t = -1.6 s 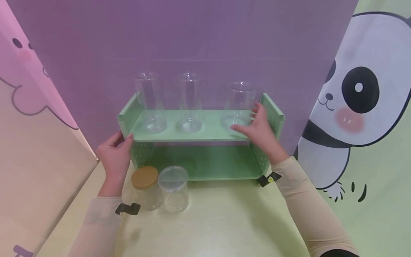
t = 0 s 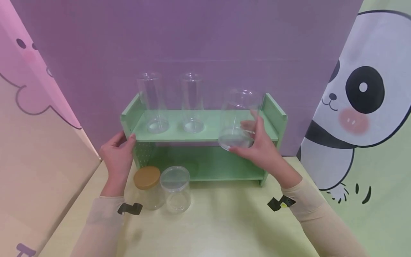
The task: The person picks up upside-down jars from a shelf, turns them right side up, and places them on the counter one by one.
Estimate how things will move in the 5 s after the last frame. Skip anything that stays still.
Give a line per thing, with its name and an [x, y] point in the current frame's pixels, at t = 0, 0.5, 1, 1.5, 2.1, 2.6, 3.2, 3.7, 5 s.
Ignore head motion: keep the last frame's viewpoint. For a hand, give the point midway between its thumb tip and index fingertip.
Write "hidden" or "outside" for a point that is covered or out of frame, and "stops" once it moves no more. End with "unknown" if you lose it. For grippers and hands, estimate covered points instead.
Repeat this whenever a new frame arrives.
wide clear plastic jar with lid: [239, 120] [231, 143] [221, 168] [219, 172] [215, 178] [211, 175] [215, 172] [213, 175] [221, 180]
left hand: [128, 131] [128, 131] [128, 131] [125, 133] [205, 158] [204, 159] [190, 165] [187, 173] [206, 194]
right hand: [233, 128] [226, 154] [217, 175] [215, 180] [212, 183] [213, 183] [224, 173] [226, 169] [221, 162]

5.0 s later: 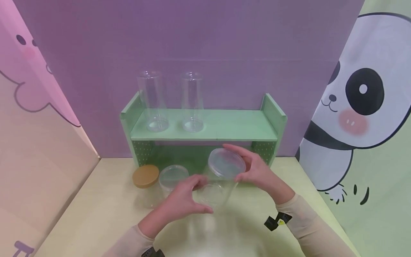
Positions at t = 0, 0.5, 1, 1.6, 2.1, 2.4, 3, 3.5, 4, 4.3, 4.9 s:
wide clear plastic jar with lid: [220, 179] [219, 181] [221, 179] [223, 180] [222, 181] [222, 181] [215, 178] [206, 182] [205, 186] [203, 187] [202, 188]
left hand: [205, 193] [209, 194] [200, 185] [137, 142] [126, 127] stops
right hand: [221, 162] [216, 166] [217, 165] [220, 166] [220, 166] [219, 167] [213, 163] [203, 167] [200, 172] [199, 174] [198, 175]

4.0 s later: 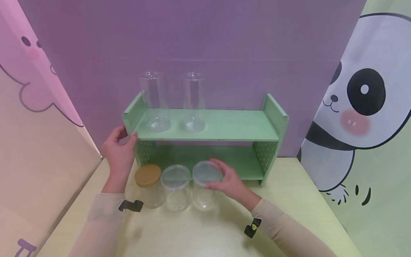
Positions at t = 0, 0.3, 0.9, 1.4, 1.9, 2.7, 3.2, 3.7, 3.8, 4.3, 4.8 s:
tall slim clear plastic jar with lid: [195, 102] [195, 102] [195, 102] [195, 102] [195, 102] [195, 102] [195, 102] [195, 103] [194, 102] [197, 103] [205, 108]
right hand: [202, 172] [201, 174] [199, 175] [200, 175] [209, 159] [197, 119] [192, 114] [191, 115] [191, 115] [192, 115] [197, 121]

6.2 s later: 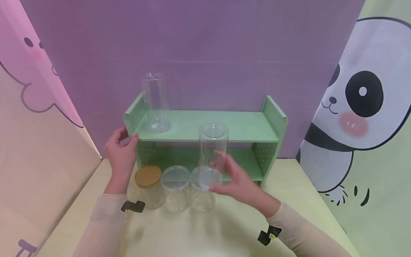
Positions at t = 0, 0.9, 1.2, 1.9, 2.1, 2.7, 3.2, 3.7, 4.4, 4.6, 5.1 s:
tall slim clear plastic jar with lid: [212, 156] [208, 168] [205, 172] [203, 174] [200, 173] [204, 168] [206, 169] [209, 168] [214, 175] stops
left hand: [130, 130] [168, 135] [192, 144] [197, 149] [191, 148] [175, 155] [174, 166] [178, 172] [196, 192] [200, 194] [202, 196]
right hand: [206, 169] [202, 179] [200, 183] [200, 185] [202, 185] [219, 172] [223, 167] [227, 160] [217, 151] [211, 154] [208, 155]

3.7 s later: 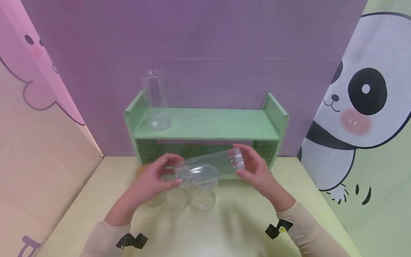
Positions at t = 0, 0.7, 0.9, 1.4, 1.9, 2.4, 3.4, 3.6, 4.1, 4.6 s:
tall slim clear plastic jar with lid: [209, 166] [214, 173] [213, 174] [213, 174] [219, 175] [224, 174] [231, 171] [232, 171] [229, 178] [228, 179]
left hand: [178, 170] [196, 190] [200, 192] [202, 194] [180, 172] [130, 135] [131, 127] stops
right hand: [227, 158] [217, 150] [211, 152] [208, 153] [214, 153] [219, 153] [227, 153] [228, 155] [225, 162] [223, 164]

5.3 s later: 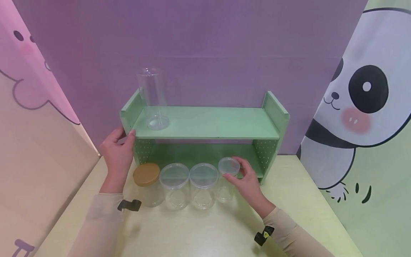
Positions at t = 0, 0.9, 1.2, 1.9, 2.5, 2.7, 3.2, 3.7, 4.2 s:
left hand: [130, 127] [129, 127] [129, 127] [129, 127] [129, 127] [129, 127] [126, 127] [148, 118] [149, 108]
right hand: [222, 166] [222, 166] [223, 166] [266, 143] [272, 131] stops

